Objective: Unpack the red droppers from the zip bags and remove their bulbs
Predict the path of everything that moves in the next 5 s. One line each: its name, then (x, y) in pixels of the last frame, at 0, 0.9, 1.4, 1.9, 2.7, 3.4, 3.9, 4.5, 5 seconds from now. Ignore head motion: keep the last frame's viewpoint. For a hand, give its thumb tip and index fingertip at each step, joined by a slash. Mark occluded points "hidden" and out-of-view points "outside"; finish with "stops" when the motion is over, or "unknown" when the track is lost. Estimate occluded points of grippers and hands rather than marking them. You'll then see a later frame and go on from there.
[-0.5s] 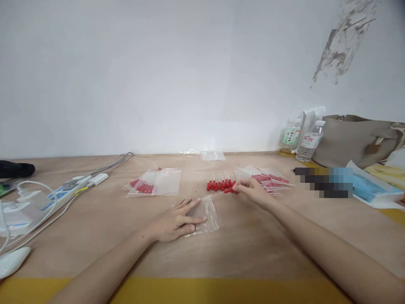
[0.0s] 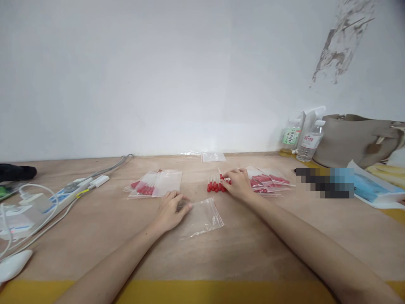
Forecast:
clear zip bag: (200, 218) (167, 183) stops
clear zip bag: (147, 185) (146, 186) (146, 186) (168, 187) (204, 222) (203, 221) (199, 221) stops
left hand: (191, 205)/(190, 200) (158, 182)/(157, 178) (145, 183)/(139, 188) (165, 185)/(161, 178) (209, 228)/(216, 216) (217, 216)/(222, 212) (211, 208)/(215, 211) (212, 210)/(214, 214) (205, 202)/(213, 204)
right hand: (223, 179)/(223, 180) (229, 200)/(228, 200) (229, 200)/(228, 200) (224, 205)/(221, 198) (225, 201)/(225, 202) (215, 220)/(221, 224) (218, 207)/(223, 217) (219, 211)/(220, 218) (223, 221)/(221, 219)

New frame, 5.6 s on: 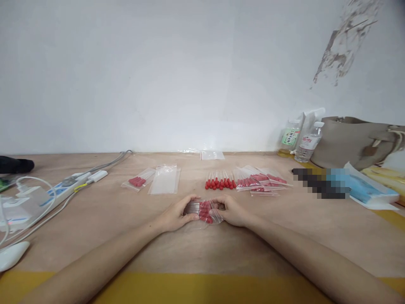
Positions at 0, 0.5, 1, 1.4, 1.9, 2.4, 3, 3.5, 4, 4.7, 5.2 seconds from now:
clear zip bag: (202, 212) (201, 213) (201, 212) (201, 213) (197, 210) (197, 209) (197, 210) (198, 209) (194, 209) (196, 215) (196, 215)
bunch of red-bulb droppers: (204, 206) (204, 208) (209, 206) (215, 202) (242, 166) (223, 179) (233, 179) stops
bunch of red-bulb droppers: hidden hidden hidden (204, 213) (199, 211) (199, 211) (199, 211) (200, 211) (201, 208) (211, 209) (216, 208)
right hand: (210, 213)/(208, 211) (212, 216)/(204, 208) (217, 214)/(211, 204) (219, 207)/(216, 200) (243, 169)/(245, 164) (221, 180)/(218, 180) (234, 178)/(232, 178) (212, 207)/(210, 205) (205, 215)/(206, 210) (215, 212)/(213, 208) (219, 215)/(217, 207)

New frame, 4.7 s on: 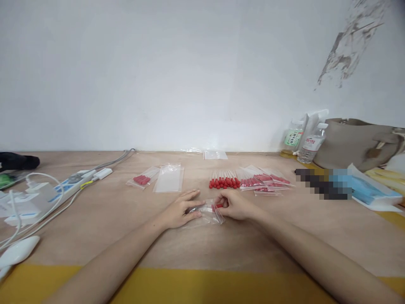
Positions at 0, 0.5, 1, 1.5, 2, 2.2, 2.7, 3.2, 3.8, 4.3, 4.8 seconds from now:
clear zip bag: (202, 213) (203, 212) (199, 210) (200, 217) (192, 216) (178, 185) (171, 180) stops
clear zip bag: (143, 178) (143, 178) (143, 178) (143, 178) (143, 178) (143, 178) (143, 171) (144, 163) (214, 209) (215, 209) (228, 217)
bunch of red-bulb droppers: (216, 207) (220, 206) (242, 167) (235, 181) (239, 180) (239, 180) hidden hidden hidden hidden hidden
left hand: (201, 215)/(206, 203) (198, 214)/(203, 202) (194, 202)/(201, 196) (205, 220)/(213, 206) (190, 206)/(187, 197) (173, 181)/(169, 175) unknown
right hand: (219, 210)/(217, 206) (224, 213)/(222, 205) (245, 166)/(243, 163) (233, 180)/(228, 179) (220, 199)/(218, 200) (222, 198)/(219, 198) (222, 197)/(219, 198) (223, 197)/(219, 196) (216, 221)/(211, 200) (218, 206)/(219, 204) (215, 205)/(203, 206)

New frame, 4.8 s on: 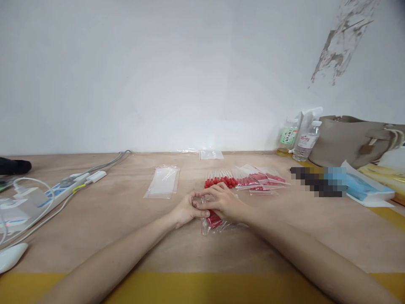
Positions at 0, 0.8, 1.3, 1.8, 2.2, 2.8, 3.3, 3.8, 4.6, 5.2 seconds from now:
clear zip bag: (220, 219) (218, 221) (220, 219) (214, 212) stops
bunch of red-bulb droppers: hidden hidden hidden hidden hidden (205, 210) (199, 209) (196, 202) (200, 180) (201, 182)
left hand: (212, 214)/(206, 198) (209, 211)/(202, 198) (202, 205)/(203, 207) (199, 205)/(204, 207) (205, 204)/(209, 209) (210, 211)/(208, 201) (210, 213)/(209, 203) (205, 203)/(200, 201) (199, 184)/(204, 182) (194, 189)/(195, 187)
right hand: (209, 206)/(197, 208) (208, 206)/(206, 210) (211, 199)/(207, 203) (222, 224)/(221, 209) (222, 218)/(218, 207) stops

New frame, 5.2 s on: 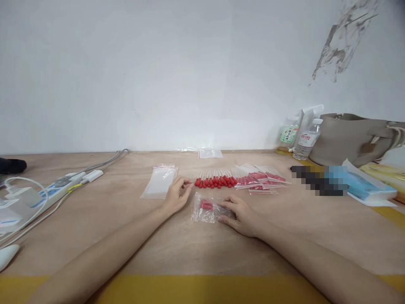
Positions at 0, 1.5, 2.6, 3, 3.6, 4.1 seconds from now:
clear zip bag: (211, 209) (211, 214) (211, 216) (210, 215) (158, 180) (151, 182)
bunch of red-bulb droppers: (208, 205) (175, 169) (192, 180) stops
left hand: (192, 188)/(194, 186) (177, 173)/(179, 169) (194, 232)/(207, 214) (199, 208)/(200, 197) (154, 182)/(146, 173) (171, 190)/(172, 182)
right hand: (221, 219)/(216, 205) (222, 222)/(216, 211) (221, 228)/(213, 203) (222, 226)/(213, 203) (254, 177)/(254, 176) (250, 176)/(257, 176)

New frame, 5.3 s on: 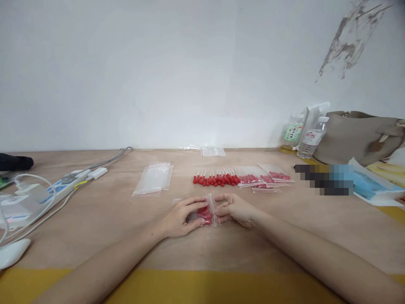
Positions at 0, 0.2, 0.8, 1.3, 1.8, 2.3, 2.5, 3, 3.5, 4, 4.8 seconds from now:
bunch of red-bulb droppers: hidden hidden hidden hidden hidden hidden (206, 208) (210, 207) (216, 203) (230, 195) (205, 178)
left hand: (203, 223)/(209, 205) (204, 212)/(211, 202) (210, 210)/(215, 211) (209, 211)/(210, 213) (206, 212)/(205, 216) (201, 220)/(207, 200) (201, 224)/(205, 199) (204, 220)/(208, 199) (204, 217)/(205, 200) stops
right hand: (213, 212)/(212, 201) (213, 214)/(214, 201) (213, 213)/(214, 199) (213, 219)/(210, 221) (217, 217)/(218, 222) (215, 213)/(209, 212) (214, 210)/(209, 206) (213, 222)/(208, 210) (220, 205)/(217, 199) (233, 193)/(233, 188) (205, 177)/(201, 173)

